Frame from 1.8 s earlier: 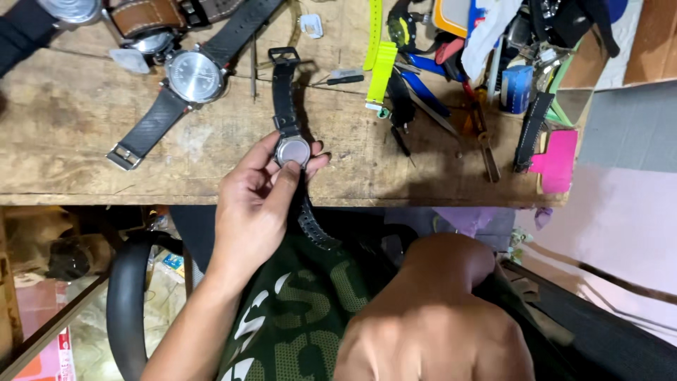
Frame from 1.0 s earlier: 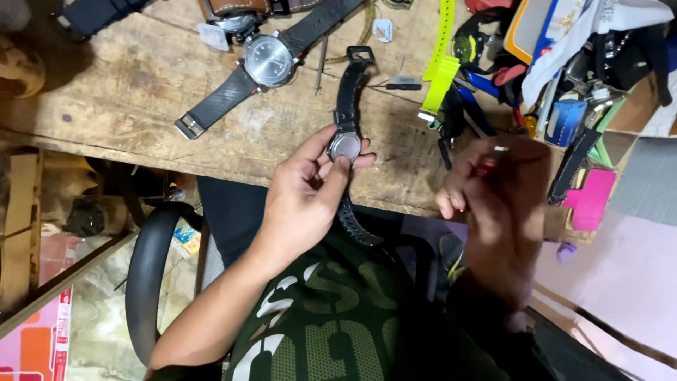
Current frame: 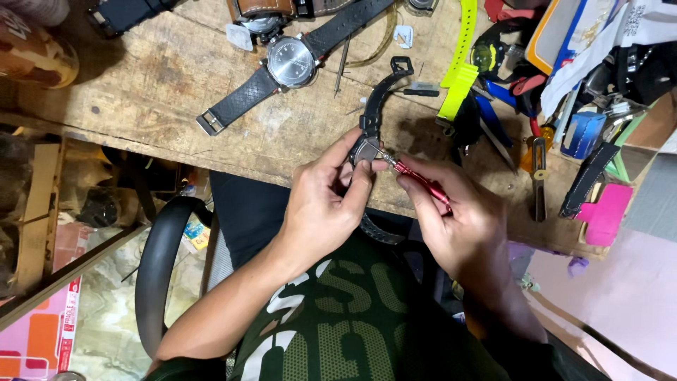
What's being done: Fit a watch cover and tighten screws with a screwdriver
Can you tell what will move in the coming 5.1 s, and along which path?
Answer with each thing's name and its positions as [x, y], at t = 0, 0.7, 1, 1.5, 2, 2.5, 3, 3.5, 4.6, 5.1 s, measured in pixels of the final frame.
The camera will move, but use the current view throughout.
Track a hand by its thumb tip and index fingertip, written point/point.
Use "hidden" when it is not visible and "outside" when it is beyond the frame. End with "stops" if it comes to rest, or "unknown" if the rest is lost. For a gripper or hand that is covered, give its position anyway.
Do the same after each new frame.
black wristwatch with black strap: [366, 150] [367, 151] [370, 153] [370, 153] [374, 152] [373, 152] [376, 152] [375, 152] [353, 138] [359, 141]
red precision screwdriver: [419, 180] [414, 176] [423, 182] [406, 165] [423, 178] [424, 175] [413, 167] [426, 178] [421, 179] [411, 171]
left hand: [367, 168]/[366, 127] [368, 168]/[371, 125] [370, 168]/[374, 123] [370, 167]/[379, 132] [374, 168]/[383, 131] [374, 167]/[379, 128] [375, 166]/[384, 130] [375, 167]/[384, 131] [347, 146]/[364, 122] [342, 150]/[359, 128]
right hand: [405, 180]/[406, 160] [407, 179]/[405, 159] [412, 183]/[416, 171] [410, 180]/[410, 170] [403, 192]/[414, 165] [404, 184]/[419, 166] [409, 180]/[418, 169] [400, 184]/[413, 160] [403, 169]/[408, 165] [382, 155]/[380, 148]

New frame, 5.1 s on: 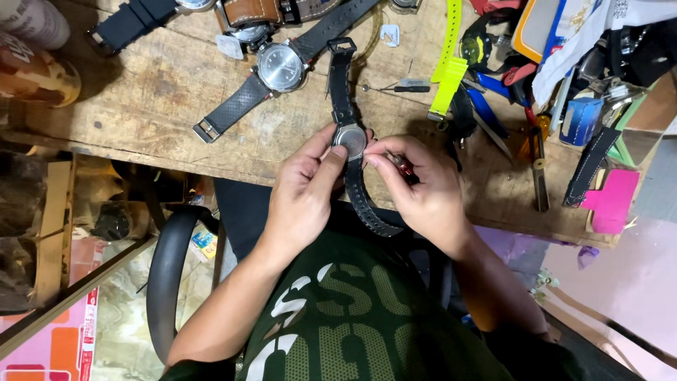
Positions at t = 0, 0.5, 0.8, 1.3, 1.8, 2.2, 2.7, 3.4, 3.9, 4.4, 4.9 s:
red precision screwdriver: [402, 167] [400, 166] [403, 165] [413, 157] [413, 153] [406, 170] [401, 170] [377, 162] [389, 173] stops
left hand: [333, 151]/[349, 129] [339, 147]/[352, 115] [339, 150]/[352, 118] [351, 154]/[362, 129] [347, 149]/[356, 124] [349, 152]/[355, 131] stops
right hand: [372, 153]/[370, 147] [368, 152]/[368, 148] [368, 154]/[371, 148] [368, 159]/[377, 149] [403, 160]/[405, 111] [402, 181]/[398, 155] [393, 177]/[388, 156] [403, 189]/[384, 160] [382, 186]/[385, 168] [380, 184]/[386, 167] [381, 179]/[382, 171]

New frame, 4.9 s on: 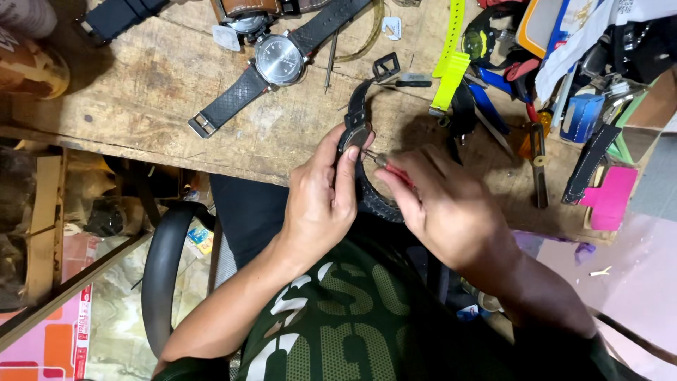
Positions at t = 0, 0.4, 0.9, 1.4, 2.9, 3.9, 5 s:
black wristwatch with black strap: [354, 139] [353, 138] [355, 139] [355, 139] [344, 128] [344, 130] [352, 136]
red precision screwdriver: [396, 170] [379, 159] [395, 171] [393, 167] [423, 156] [423, 154] [387, 160]
left hand: [354, 153]/[357, 127] [353, 151]/[360, 125] [351, 151]/[361, 129] [353, 151]/[359, 126] [335, 144]/[353, 118] [331, 137]/[352, 112] [338, 150]/[365, 115]
right hand: [384, 176]/[385, 168] [379, 177]/[390, 170] [377, 177]/[387, 166] [374, 179]/[386, 164] [403, 149]/[405, 146] [402, 153]/[397, 143] [358, 160]/[355, 152]

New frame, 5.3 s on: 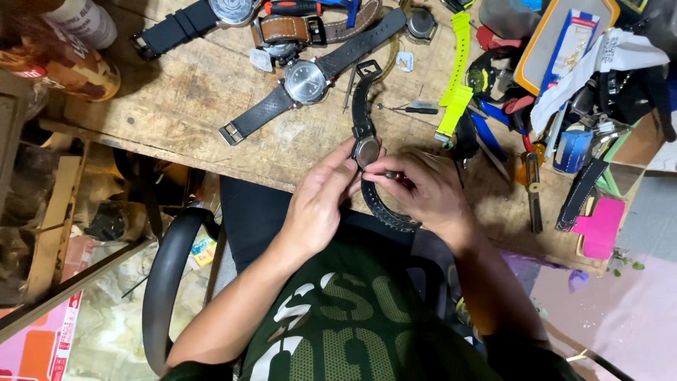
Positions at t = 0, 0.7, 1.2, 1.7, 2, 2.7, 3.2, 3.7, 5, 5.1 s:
red precision screwdriver: [394, 176] [402, 170] [404, 162] [404, 162] [413, 175] [413, 189] [412, 187] [407, 187] [386, 183] [396, 194]
left hand: [354, 164]/[380, 135] [355, 167]/[375, 141] [351, 167]/[368, 141] [359, 170]/[375, 134] [365, 176]/[372, 131] [365, 178]/[368, 132] [365, 178]/[368, 131] [361, 175]/[364, 130] [359, 158]/[372, 138] [359, 157]/[372, 136]
right hand: [367, 172]/[367, 166] [369, 170]/[373, 160] [373, 172]/[380, 162] [384, 169]/[381, 152] [405, 180]/[401, 153] [394, 188]/[387, 175] [394, 186]/[388, 171] [389, 187]/[382, 176] [378, 198]/[387, 186] [377, 199]/[385, 179]

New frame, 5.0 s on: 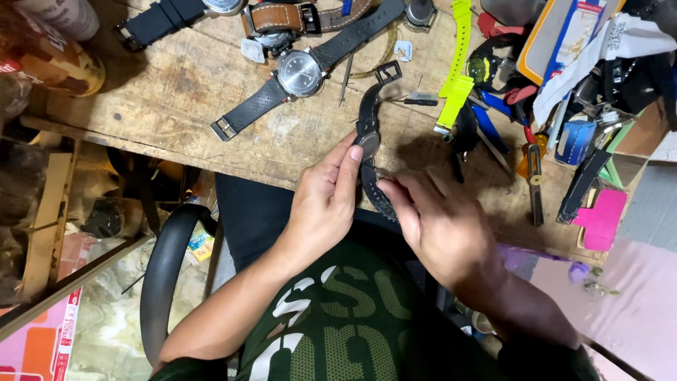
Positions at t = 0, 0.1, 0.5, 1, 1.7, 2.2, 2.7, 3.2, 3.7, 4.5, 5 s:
black wristwatch with black strap: [368, 144] [368, 144] [368, 143] [367, 143] [367, 142] [367, 142] [368, 142] [372, 142] [357, 132] [365, 137] [365, 138]
red precision screwdriver: [385, 178] [396, 189] [397, 187] [392, 178] [395, 184] [400, 182] [398, 182] [418, 178] [451, 142] stops
left hand: [357, 152]/[370, 131] [357, 152]/[371, 129] [357, 149]/[368, 128] [355, 149]/[370, 129] [356, 149]/[368, 128] [356, 149]/[368, 130] [357, 147]/[373, 129] [361, 145]/[378, 128] [348, 139]/[366, 114] [355, 145]/[381, 128] [357, 146]/[384, 131]
right hand: [378, 194]/[387, 181] [377, 195]/[384, 174] [375, 190]/[387, 180] [373, 189]/[386, 179] [374, 188]/[387, 179] [374, 186]/[385, 182] [373, 186]/[387, 179] [396, 176]/[399, 170] [421, 90]/[430, 82] outside outside

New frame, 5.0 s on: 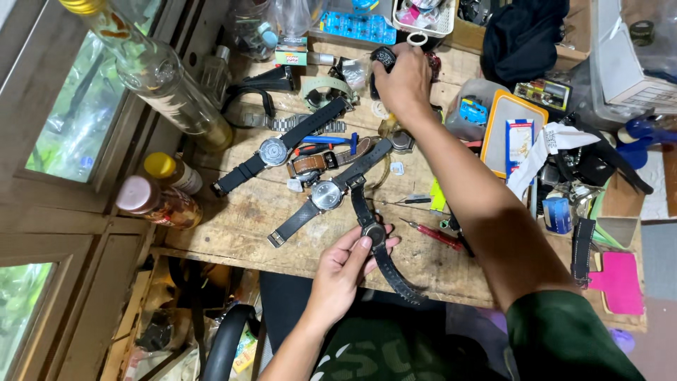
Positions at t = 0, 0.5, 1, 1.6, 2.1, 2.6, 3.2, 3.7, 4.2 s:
black wristwatch with black strap: [373, 234] [374, 235] [376, 235] [376, 234] [373, 242] [410, 251] [421, 258] [426, 257] [427, 261]
left hand: [368, 240]/[386, 227] [368, 240]/[386, 227] [369, 240]/[388, 228] [365, 239]/[384, 225] [381, 251]/[372, 228] [404, 261]/[399, 225] [416, 272]/[410, 234] [419, 279]/[413, 237] [418, 282]/[415, 242]
right hand: [376, 63]/[395, 50] [370, 58]/[398, 42] [374, 54]/[406, 44] [403, 42]/[416, 42] [396, 213]/[392, 204] [431, 251]/[429, 239] [435, 266]/[445, 252] [444, 262]/[451, 251] [443, 269]/[460, 262]

